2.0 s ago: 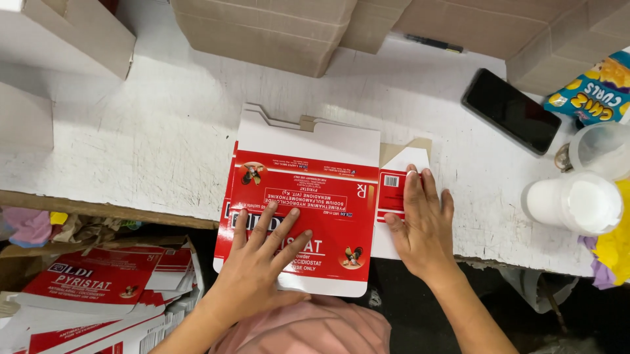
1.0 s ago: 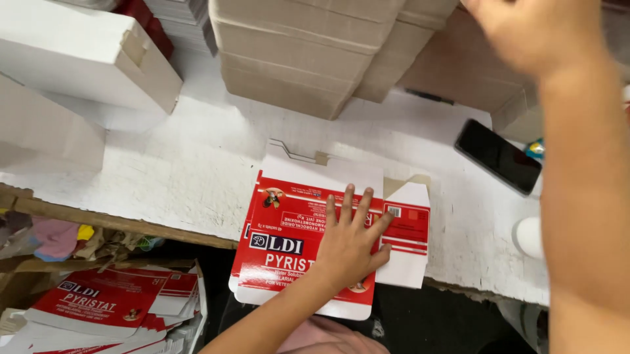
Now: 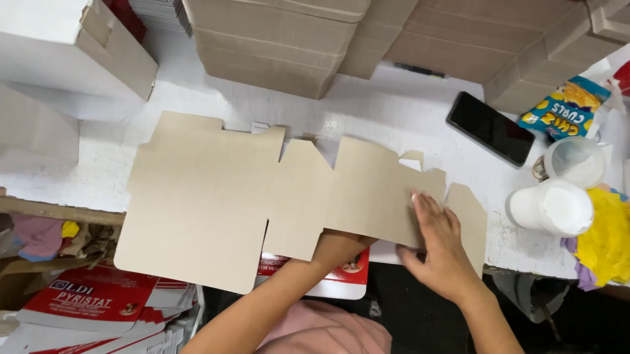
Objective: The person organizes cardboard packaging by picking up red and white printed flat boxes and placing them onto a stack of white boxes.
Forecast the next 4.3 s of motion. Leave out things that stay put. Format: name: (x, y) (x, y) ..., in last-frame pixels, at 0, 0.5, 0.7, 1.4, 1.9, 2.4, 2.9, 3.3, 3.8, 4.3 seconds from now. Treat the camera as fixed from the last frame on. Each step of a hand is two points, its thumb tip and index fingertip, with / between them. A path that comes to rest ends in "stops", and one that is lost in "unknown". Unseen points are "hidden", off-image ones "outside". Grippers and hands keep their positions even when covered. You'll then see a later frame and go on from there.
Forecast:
red and white printed flat box: (305, 202) (300, 194) (300, 192) (340, 212) (341, 214) (334, 221) stops
left hand: (381, 226)/(378, 207) (356, 215)/(356, 204) (288, 207)/(278, 191) (317, 226)/(313, 186) (315, 228)/(313, 190) (310, 308)/(316, 247) (311, 310)/(315, 250) (312, 311)/(314, 250) (311, 311)/(315, 250) (305, 305)/(314, 250)
right hand: (400, 248)/(415, 189) (390, 224)/(402, 185) (390, 228)/(403, 186) (397, 220)/(428, 177) (388, 223)/(416, 180) (404, 220)/(407, 184) (400, 212)/(385, 195) (404, 256)/(382, 237) (398, 219)/(387, 204) (463, 224)/(489, 196)

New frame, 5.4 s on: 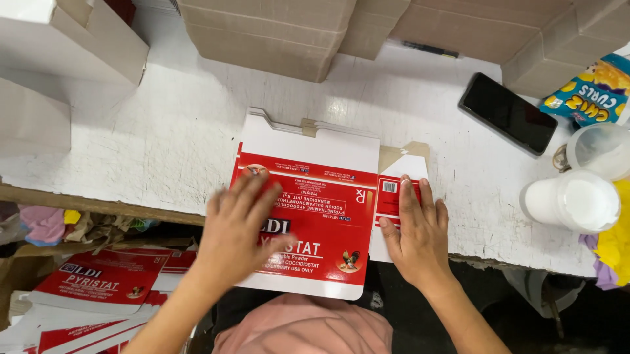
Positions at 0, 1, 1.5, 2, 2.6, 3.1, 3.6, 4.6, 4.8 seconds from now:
red and white printed flat box: (323, 208) (311, 204) (309, 206) (309, 206) (309, 206) (309, 206) hidden hidden hidden
red and white printed flat box: hidden hidden hidden hidden (295, 200) (293, 183) (329, 201) stops
left hand: (296, 251)/(280, 193) (380, 225)/(383, 188) (379, 225)/(383, 188) (380, 226)/(383, 190) (381, 226)/(372, 215) (286, 213)/(283, 197) (297, 221)/(291, 179) (299, 234)/(298, 212) (302, 290)/(309, 216)
right hand: (381, 220)/(406, 181) (391, 204)/(421, 159) unknown

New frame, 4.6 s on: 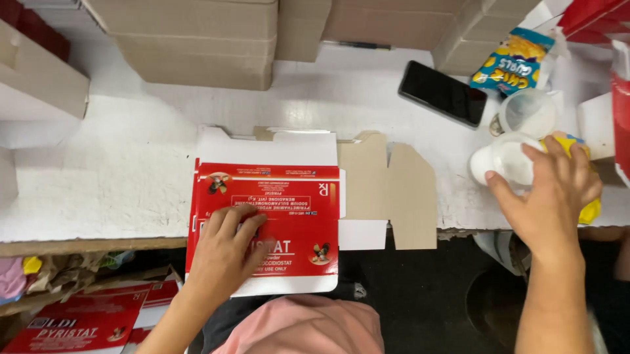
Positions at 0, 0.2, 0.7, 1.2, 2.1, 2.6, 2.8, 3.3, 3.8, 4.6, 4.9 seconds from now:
left hand: (268, 239)/(263, 218) (277, 291)/(272, 219) (282, 297)/(273, 229) (280, 302)/(268, 232) (282, 303)/(268, 232) (280, 301)/(267, 233) (280, 300)/(266, 232) (278, 299)/(266, 232) (347, 224)/(343, 187) stops
right hand: (490, 180)/(526, 153) (484, 184)/(512, 166) (502, 186)/(518, 167) (352, 192)/(346, 176) (387, 214)/(382, 192) (358, 212)/(368, 167) (351, 211)/(367, 170) stops

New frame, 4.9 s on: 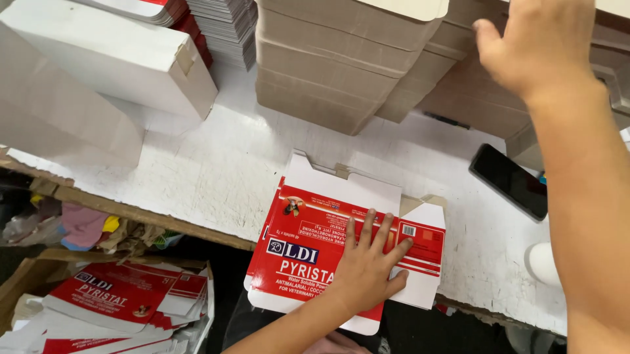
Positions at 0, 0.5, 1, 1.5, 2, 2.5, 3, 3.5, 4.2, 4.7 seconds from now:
red and white printed flat box: hidden (397, 148) (339, 232) (328, 228) (301, 234) (359, 251) (360, 249) (358, 250) stops
left hand: (406, 273)/(407, 239) (402, 278)/(403, 247) (405, 275)/(404, 244) (392, 266)/(384, 246) (292, 246)/(291, 216) (330, 264)/(331, 233) (327, 269)/(329, 243) (333, 340)/(342, 264) (335, 341)/(339, 268) (336, 344)/(337, 269)
right hand: (484, 22)/(505, 7) (408, 202)/(415, 205) (424, 300)/(445, 252) (415, 269)/(422, 236) (412, 275)/(432, 228) (415, 265)/(445, 223) (537, 271)/(578, 244) (551, 273)/(586, 264) (431, 255)/(426, 238) (419, 243)/(411, 230)

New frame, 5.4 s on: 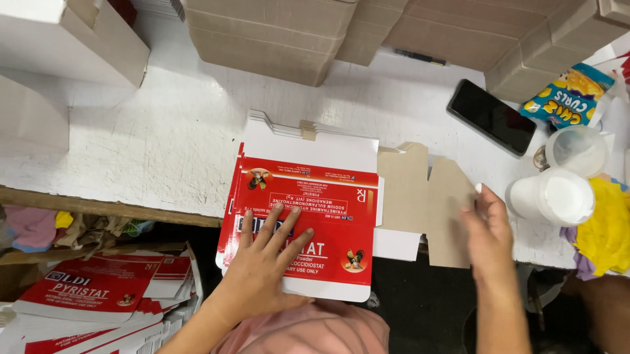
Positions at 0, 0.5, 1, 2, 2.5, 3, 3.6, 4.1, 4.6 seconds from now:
red and white printed flat box: hidden hidden hidden hidden hidden (303, 204) (295, 190) (321, 212) (326, 209)
left hand: (310, 301)/(310, 230) (305, 302)/(307, 231) (345, 279)/(326, 225) (384, 233)/(384, 195) (383, 229)/(382, 192) (377, 231)/(372, 216) (321, 234)/(320, 219) (284, 225)/(279, 176) (302, 223)/(297, 186)
right hand: (464, 209)/(482, 184) (386, 219)/(407, 180) (381, 218)/(402, 181) unknown

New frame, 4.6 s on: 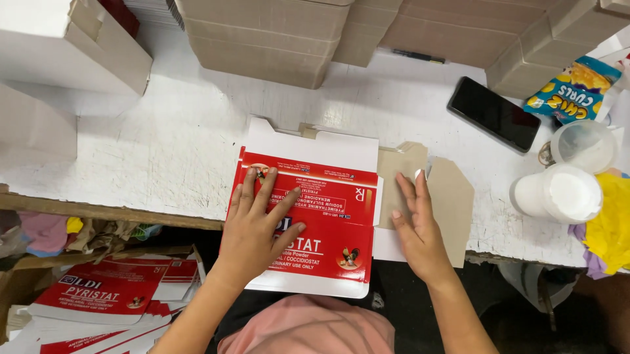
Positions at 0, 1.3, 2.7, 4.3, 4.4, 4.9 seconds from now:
red and white printed flat box: (327, 211) (324, 210) (318, 210) (314, 219) stops
red and white printed flat box: hidden hidden hidden hidden outside (293, 208)
left hand: (303, 226)/(297, 189) (305, 223)/(297, 187) (302, 223)/(294, 186) (380, 228)/(381, 190) (381, 232)/(384, 193) (366, 231)/(367, 213)
right hand: (395, 213)/(421, 170) (395, 199)/(381, 183) (390, 220)/(409, 185) unknown

